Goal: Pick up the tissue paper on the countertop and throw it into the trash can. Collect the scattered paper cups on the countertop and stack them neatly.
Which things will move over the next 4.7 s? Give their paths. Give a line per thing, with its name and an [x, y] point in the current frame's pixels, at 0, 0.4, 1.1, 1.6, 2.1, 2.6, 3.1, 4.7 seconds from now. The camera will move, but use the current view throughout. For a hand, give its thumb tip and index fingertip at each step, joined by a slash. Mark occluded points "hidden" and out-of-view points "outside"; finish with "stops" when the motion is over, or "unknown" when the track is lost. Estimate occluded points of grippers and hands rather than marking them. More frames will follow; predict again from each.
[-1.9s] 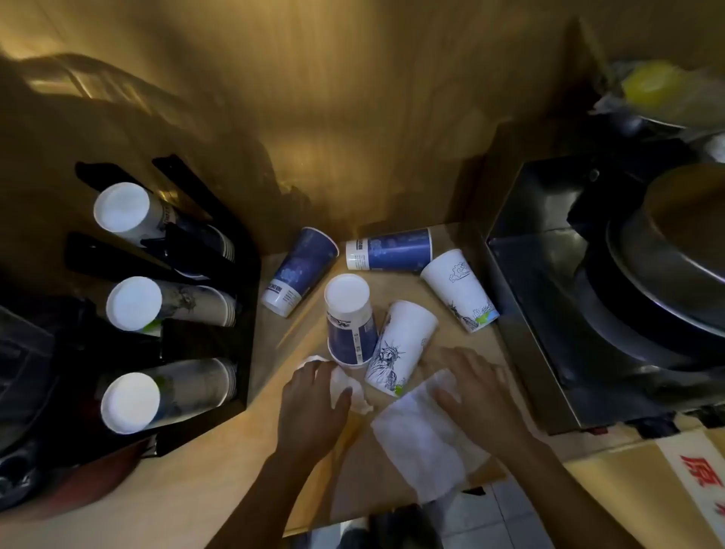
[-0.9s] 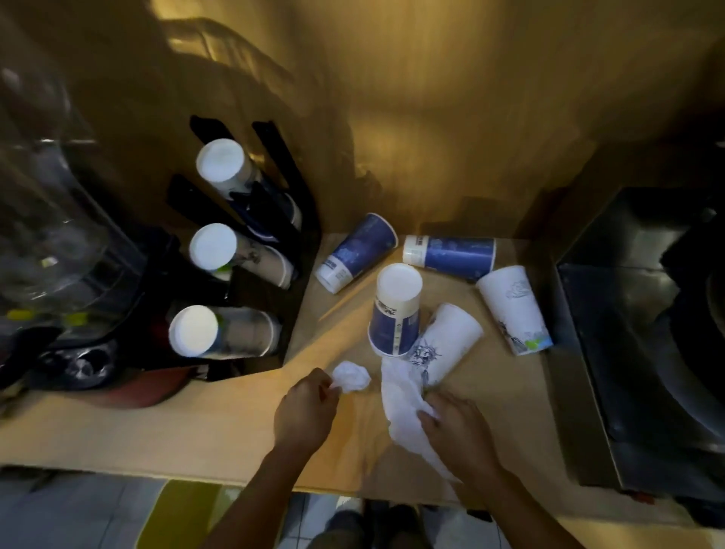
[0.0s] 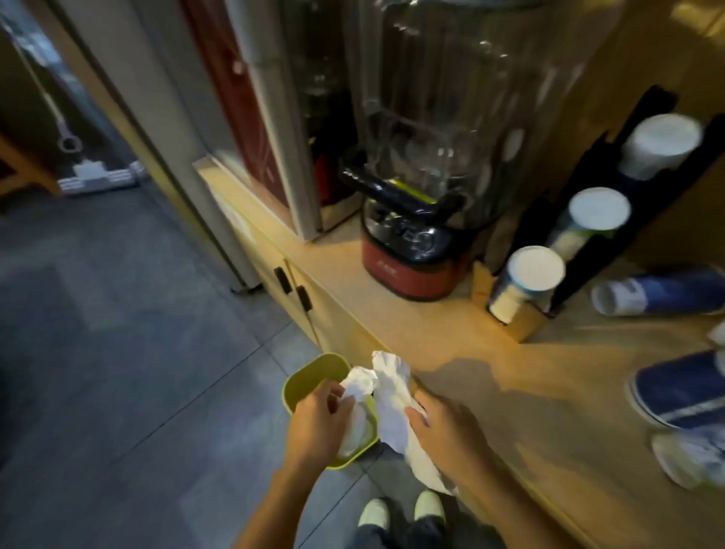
small crumpled white tissue: [358, 385] [310, 399] hidden hidden hidden hidden hidden hidden
large white tissue sheet: [397, 410] [330, 390] [340, 416] [320, 404] hidden hidden hidden hidden
white paper cup with Statue of Liberty print: [693, 455] [693, 455] [693, 455] [693, 455] [693, 455] [693, 455] [693, 455] outside
left hand: [350, 392]/[344, 401] [305, 397]/[305, 401] [332, 413]/[323, 400] [300, 357]/[283, 338] [317, 243]/[295, 210] [548, 171]/[523, 113] outside outside
right hand: [408, 405]/[419, 413] [338, 381]/[340, 387] [343, 418]/[340, 390] [309, 370]/[313, 331] [319, 271]/[334, 205] [533, 213]/[595, 136] outside outside

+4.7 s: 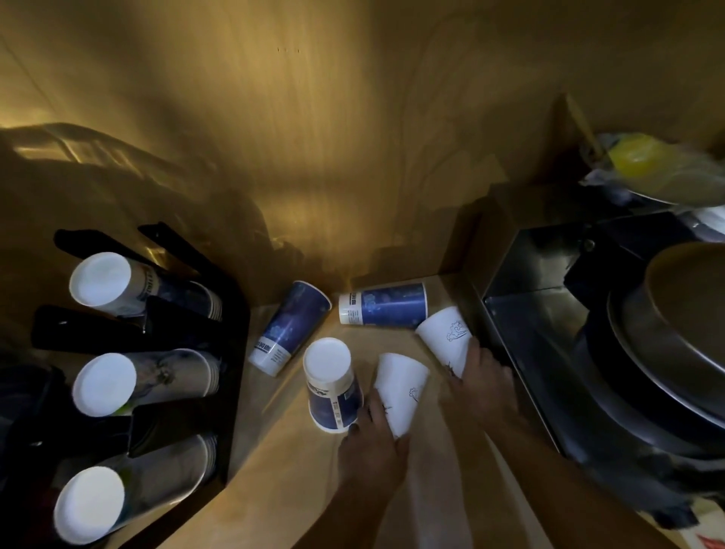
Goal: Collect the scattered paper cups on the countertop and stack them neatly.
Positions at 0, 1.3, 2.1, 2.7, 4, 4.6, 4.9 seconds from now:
white paper cup with Statue of Liberty print: [400, 392] [415, 400] [408, 401] [436, 407] [428, 378] stops
white paper cup with sketch and blue-green base: [449, 340] [457, 313] [436, 360] [457, 367] [432, 347] stops
blue paper cup with white base: [384, 306] [384, 306] [384, 306] [384, 306] [377, 297] [374, 285] [374, 263]
left hand: [405, 427]/[373, 381] [442, 427]/[405, 374] [435, 430]/[401, 382] [454, 463]/[422, 408] [285, 356]/[268, 340] [299, 343]/[266, 328] [304, 353]/[265, 321]
right hand: [447, 368]/[471, 337] [439, 390]/[484, 287] [431, 400]/[425, 350] [436, 394]/[461, 350] [395, 303]/[395, 276] [398, 297]/[409, 278] [398, 257]/[397, 259]

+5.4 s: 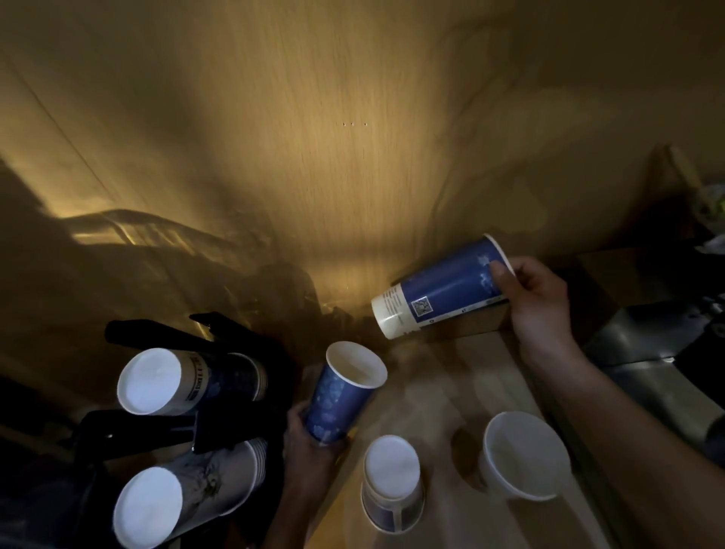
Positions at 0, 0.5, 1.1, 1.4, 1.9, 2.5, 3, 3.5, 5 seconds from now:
white paper cup with sketch and blue-green base: [526, 454] [526, 454] [526, 454] [526, 454] [526, 454] [526, 454] [526, 454] [526, 454] [563, 409]
blue paper cup with white base: [342, 394] [352, 389] [397, 376] [407, 392] [410, 396] [424, 394] stops
blue paper cup with white base: [444, 288] [373, 337] [403, 330] [410, 355] [407, 356] [422, 354] stops
tall blue paper cup with white stripe: [392, 483] [392, 483] [392, 483] [392, 483] [397, 486] [359, 429] [378, 446] [388, 492] outside
left hand: [353, 442]/[314, 397] [363, 433]/[327, 386] [353, 407]/[328, 387] [372, 408]/[369, 397] [428, 515]/[424, 440] [291, 430]/[298, 422] [333, 467]/[341, 457] [433, 522]/[368, 429] outside/[386, 460]
right hand: [495, 261]/[490, 269] [374, 350]/[379, 366] [403, 372]/[385, 344] [419, 393]/[406, 380] [405, 383]/[401, 365] [395, 400]/[396, 384] [406, 406]/[410, 411] [359, 504]/[380, 484] [647, 384]/[629, 393]

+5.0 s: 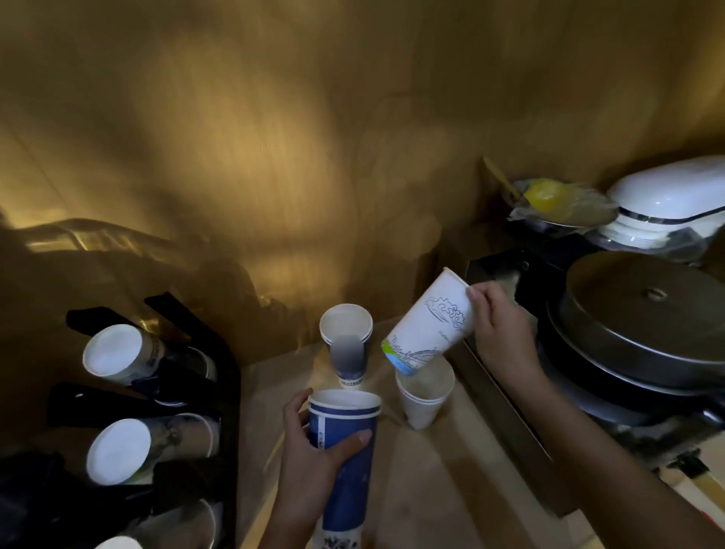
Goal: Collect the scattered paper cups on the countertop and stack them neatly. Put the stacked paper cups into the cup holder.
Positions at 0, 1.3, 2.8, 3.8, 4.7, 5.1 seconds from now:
white paper cup with sketch and blue-green base: [432, 323] [420, 369] stops
tall blue paper cup with white stripe: [344, 467] [347, 452] [347, 485] [204, 358] [116, 347] [134, 351]
left hand: [366, 437]/[319, 387] [379, 409]/[323, 367] [335, 424]/[321, 395] [90, 379]/[104, 366] [73, 322]/[78, 325] [114, 351]/[94, 325]
right hand: [469, 290]/[463, 300] [357, 379]/[362, 391] [359, 395]/[342, 396] [180, 444]/[176, 366] [98, 382]/[101, 309] [115, 377]/[118, 329]

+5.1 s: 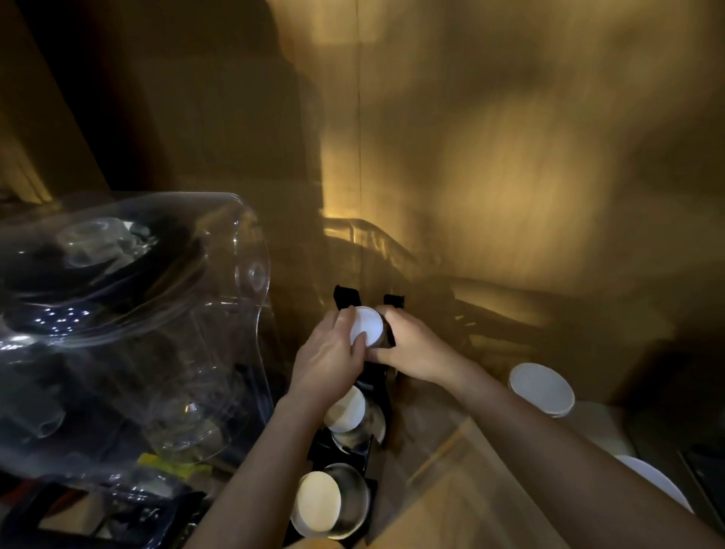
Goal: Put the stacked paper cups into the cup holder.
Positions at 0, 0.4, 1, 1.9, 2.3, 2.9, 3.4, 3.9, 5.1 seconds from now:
white paper cup with sketch and blue-green base: [655, 481] [655, 481] [655, 481] [655, 481] [655, 481] [655, 481] [655, 481] [655, 481] [654, 497]
blue paper cup with white base: [537, 416] [537, 416] [536, 420] [488, 336] [467, 303] [390, 248] [352, 294] [355, 325] [358, 336]
blue paper cup with white base: [542, 389] [542, 389] [541, 388] [470, 269] hidden hidden hidden hidden hidden
left hand: [361, 329]/[351, 302] [428, 320]/[411, 292] [551, 438]/[522, 382] [452, 289]/[433, 286] [446, 307]/[426, 254] [355, 287]/[353, 238] [335, 327]/[331, 288] [354, 340]/[354, 312] [616, 486]/[594, 424]
right hand: [358, 349]/[364, 312] [479, 339]/[478, 328] [544, 397]/[549, 380] [514, 325]/[503, 291] [465, 339]/[477, 255] [380, 285]/[395, 239] [341, 325]/[354, 280] [365, 335]/[358, 312] [631, 438]/[638, 418]

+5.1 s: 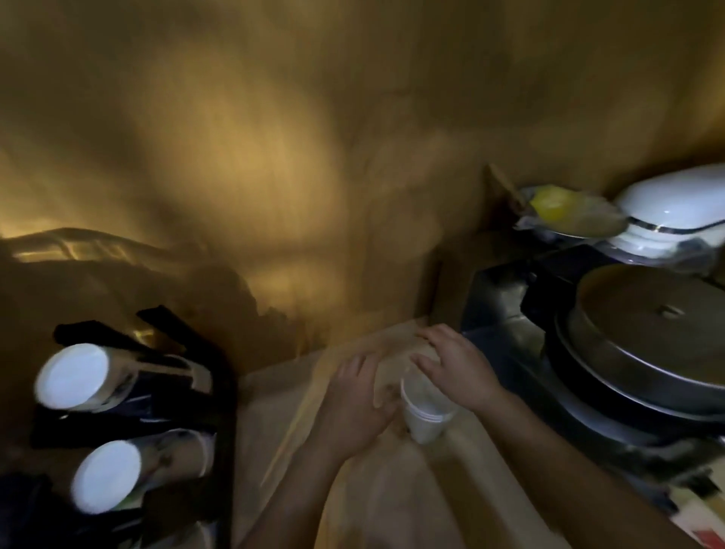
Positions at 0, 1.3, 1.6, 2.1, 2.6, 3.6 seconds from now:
white paper cup with Statue of Liberty print: [427, 415] [387, 379] [320, 377] [3, 516] outside outside
left hand: [405, 395]/[385, 350] [400, 409]/[382, 370] [345, 422]/[312, 364] [150, 508]/[71, 416] outside outside
right hand: [410, 349]/[414, 329] [390, 418]/[380, 360] [327, 426]/[314, 348] [105, 545]/[88, 382] outside outside

